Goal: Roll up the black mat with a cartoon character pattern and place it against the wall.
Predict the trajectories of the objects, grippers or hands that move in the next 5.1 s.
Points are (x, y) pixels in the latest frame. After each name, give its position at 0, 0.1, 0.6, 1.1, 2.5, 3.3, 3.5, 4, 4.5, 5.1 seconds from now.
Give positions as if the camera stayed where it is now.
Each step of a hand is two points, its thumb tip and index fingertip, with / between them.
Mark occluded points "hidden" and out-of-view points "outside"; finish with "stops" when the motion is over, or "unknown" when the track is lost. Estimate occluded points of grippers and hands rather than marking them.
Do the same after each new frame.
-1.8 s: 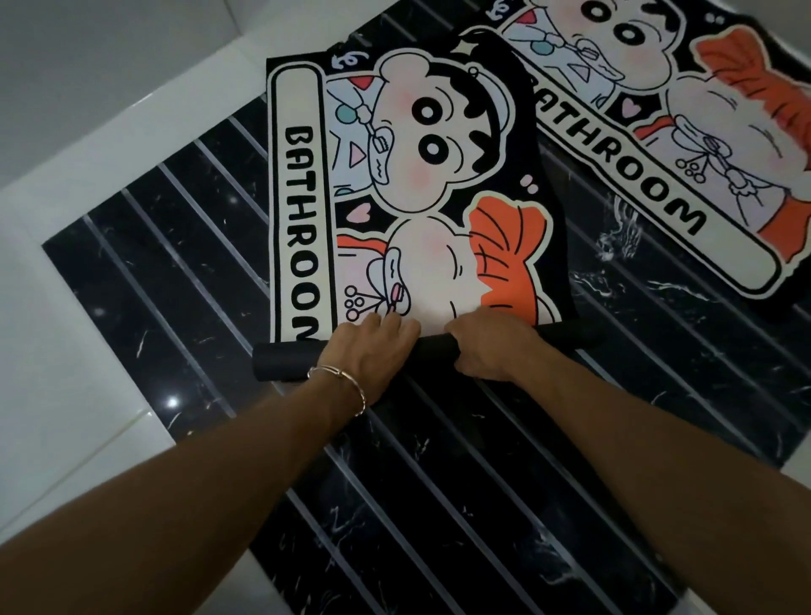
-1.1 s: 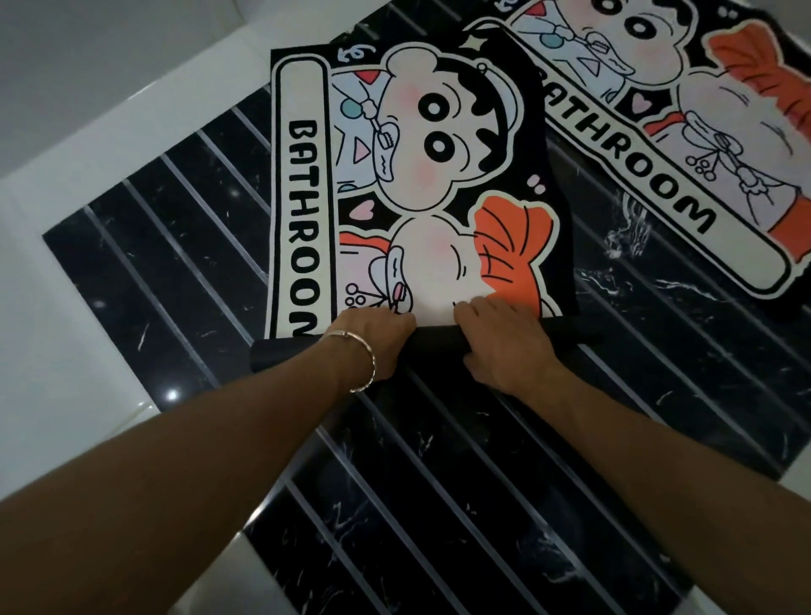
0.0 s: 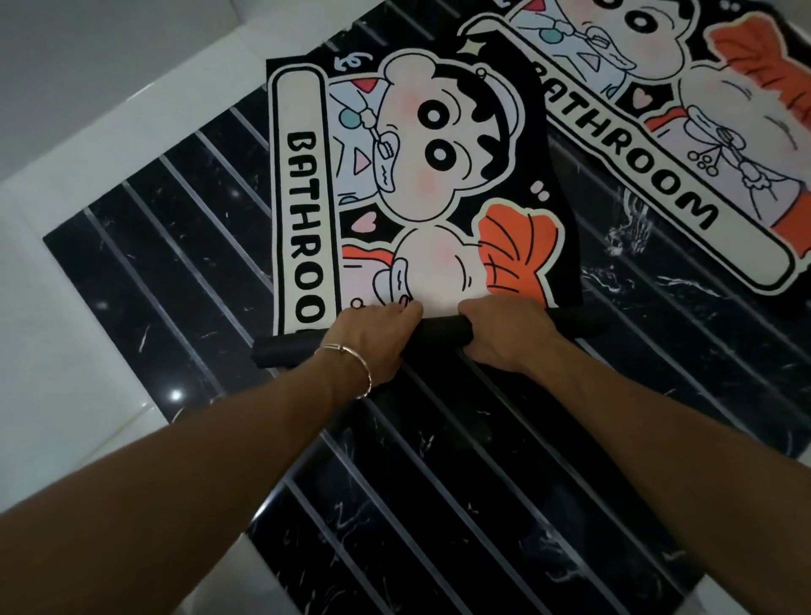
black cartoon bathroom mat: (423, 209) (419, 209) (421, 211) (421, 220) (418, 227) (410, 237) (409, 238) (410, 240) (412, 251) (406, 250)
left hand: (407, 340)/(415, 308) (402, 340)/(408, 316) (405, 342)/(415, 323) (403, 358)/(412, 328) (429, 359)/(415, 331) (409, 361)/(405, 339) (410, 363)/(407, 339) (407, 361)/(413, 327) stops
right hand: (462, 338)/(467, 326) (459, 338)/(461, 319) (462, 345)/(466, 324) (467, 350)/(468, 332) (474, 348)/(464, 316) (450, 362)/(447, 332) (456, 361)/(450, 330) (451, 354)/(450, 333) (452, 367)/(442, 340) (449, 362)/(440, 324)

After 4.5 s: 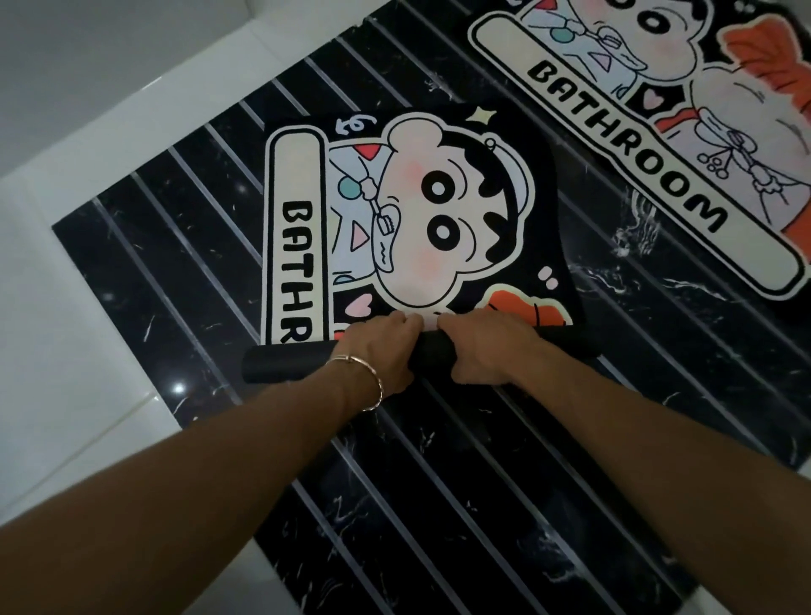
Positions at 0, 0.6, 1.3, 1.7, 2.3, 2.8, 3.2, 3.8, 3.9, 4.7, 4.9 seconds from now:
black cartoon bathroom mat: (417, 247) (411, 246) (414, 247) (421, 256) (421, 259) (429, 274) (431, 281) (432, 290) (438, 293) (428, 303) (429, 301)
left hand: (411, 358)/(412, 325) (410, 357)/(412, 326) (406, 351)/(408, 311) (407, 355)/(414, 315) (415, 346)/(416, 314) (412, 344)/(423, 311) (409, 348)/(419, 313) (419, 357)/(431, 315) (417, 353)/(429, 315) (417, 357)/(420, 321) (418, 352)/(428, 310)
right hand: (454, 364)/(445, 337) (452, 359)/(444, 321) (444, 355)/(443, 327) (447, 370)/(444, 340) (445, 351)/(439, 312) (445, 379)/(440, 347) (442, 378)/(443, 342) (446, 368)/(447, 330) (448, 373)/(452, 340) (446, 365)/(446, 332) (446, 360)/(446, 323)

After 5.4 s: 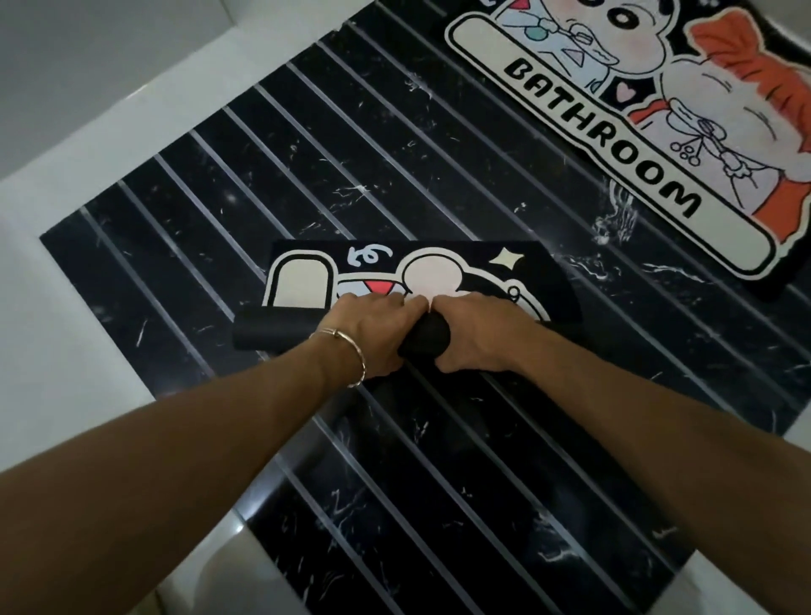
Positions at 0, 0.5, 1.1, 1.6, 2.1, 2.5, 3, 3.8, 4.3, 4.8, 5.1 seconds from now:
black cartoon bathroom mat: (418, 307) (415, 314) (417, 322) (415, 324) (419, 322) (419, 319) (421, 317) (414, 295) (433, 272) (410, 259) (410, 265)
left hand: (408, 341)/(419, 299) (414, 349)/(416, 301) (404, 351)/(414, 309) (405, 345)/(407, 305) (407, 340)/(413, 293) (408, 334)/(411, 289) (414, 346)/(418, 292) (377, 295)/(408, 230) (465, 247)/(415, 223) (408, 219)/(391, 217) (407, 216)/(393, 214)
right hand: (436, 359)/(436, 322) (443, 348)/(434, 315) (438, 362)/(435, 325) (436, 347)/(427, 302) (440, 342)/(431, 297) (435, 335)/(431, 288) (433, 336)/(430, 283) (411, 340)/(417, 308) (410, 281)/(426, 265) (376, 283)/(419, 237) (387, 297)/(383, 276)

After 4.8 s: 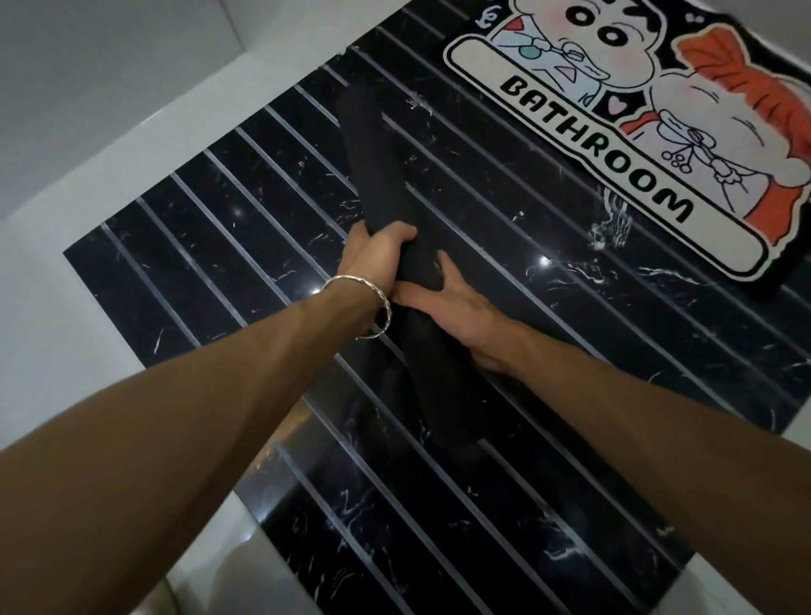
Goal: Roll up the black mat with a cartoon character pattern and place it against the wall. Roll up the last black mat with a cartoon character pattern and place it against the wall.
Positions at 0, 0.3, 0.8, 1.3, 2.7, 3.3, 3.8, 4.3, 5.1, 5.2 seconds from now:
black cartoon bathroom mat: (413, 266) (413, 271) (362, 257) (195, 267) outside outside outside hidden hidden hidden
left hand: (411, 228)/(395, 227) (410, 226)/(397, 224) (361, 203)/(352, 210) (216, 224)/(196, 221) outside outside outside (280, 158)/(277, 138) unknown
right hand: (382, 289)/(422, 246) (392, 301)/(388, 282) (346, 286)/(341, 264) (189, 301)/(187, 288) outside outside outside/(17, 332) (323, 196)/(339, 199) unknown

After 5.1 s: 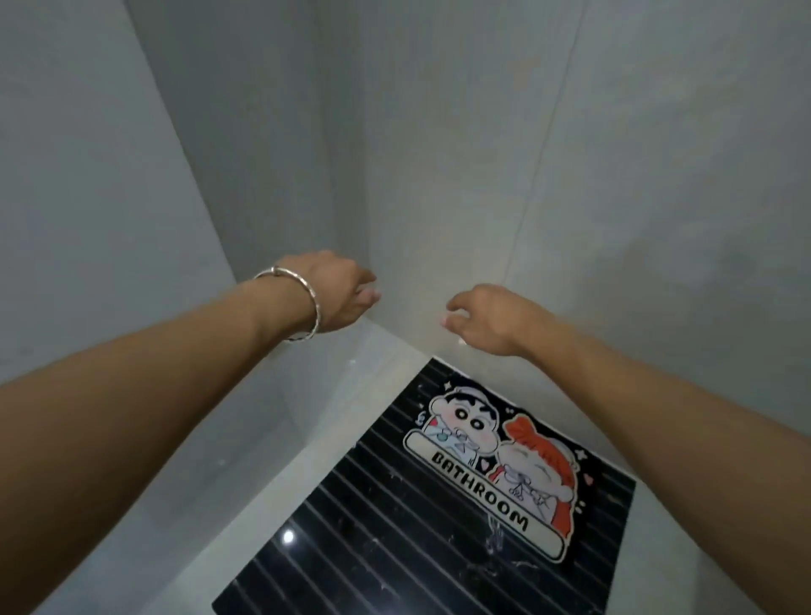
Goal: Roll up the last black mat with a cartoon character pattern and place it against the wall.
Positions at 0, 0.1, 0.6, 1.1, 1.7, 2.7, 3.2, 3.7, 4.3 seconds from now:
left hand: (378, 287)/(363, 286) (375, 218)/(360, 226) outside outside (568, 246)/(544, 241) (562, 310)/(539, 313) (503, 441)/(499, 437) (469, 486)/(482, 471) (472, 494)/(485, 478)
right hand: (441, 312)/(447, 303) (451, 258)/(459, 253) outside/(666, 42) outside (724, 303)/(718, 320) (615, 348)/(618, 375) (536, 477)/(537, 490) (499, 519)/(514, 512) (500, 511)/(498, 504)

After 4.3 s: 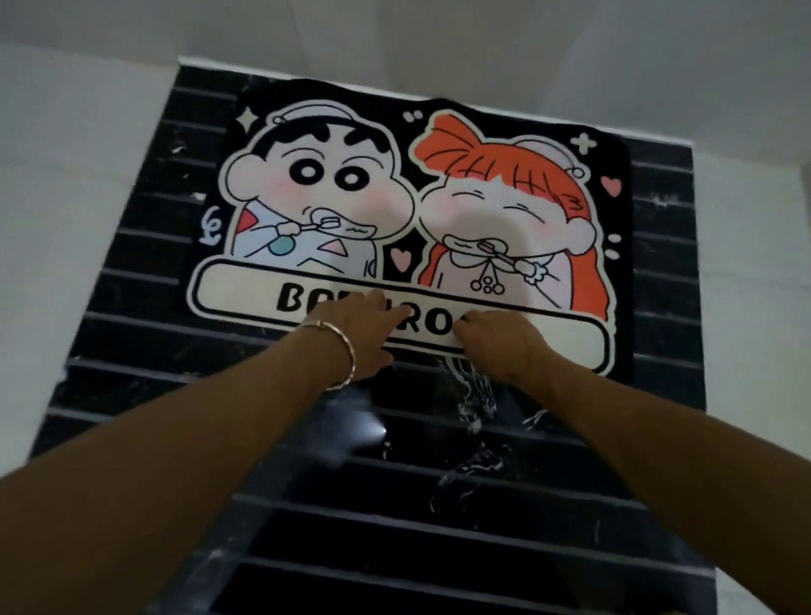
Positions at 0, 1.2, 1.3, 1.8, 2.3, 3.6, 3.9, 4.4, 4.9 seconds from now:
black cartoon bathroom mat: (409, 235) (394, 252) (386, 275) (330, 326) (328, 327) (369, 281) (371, 279) (371, 268) (370, 266)
left hand: (396, 346)/(414, 291) (376, 337)/(381, 373) (353, 338)/(352, 360) (228, 389)/(205, 382) (211, 343)/(195, 325) (394, 513)/(387, 451) (386, 526)/(383, 473) (376, 428)/(385, 413) (372, 485)/(376, 449)
right hand: (468, 340)/(459, 326) (388, 349)/(404, 349) (351, 360)/(374, 371) (397, 288)/(415, 270) (428, 259)/(454, 250) (416, 461)/(385, 377) (433, 495)/(402, 421) (424, 452)/(412, 417) (449, 442)/(415, 418)

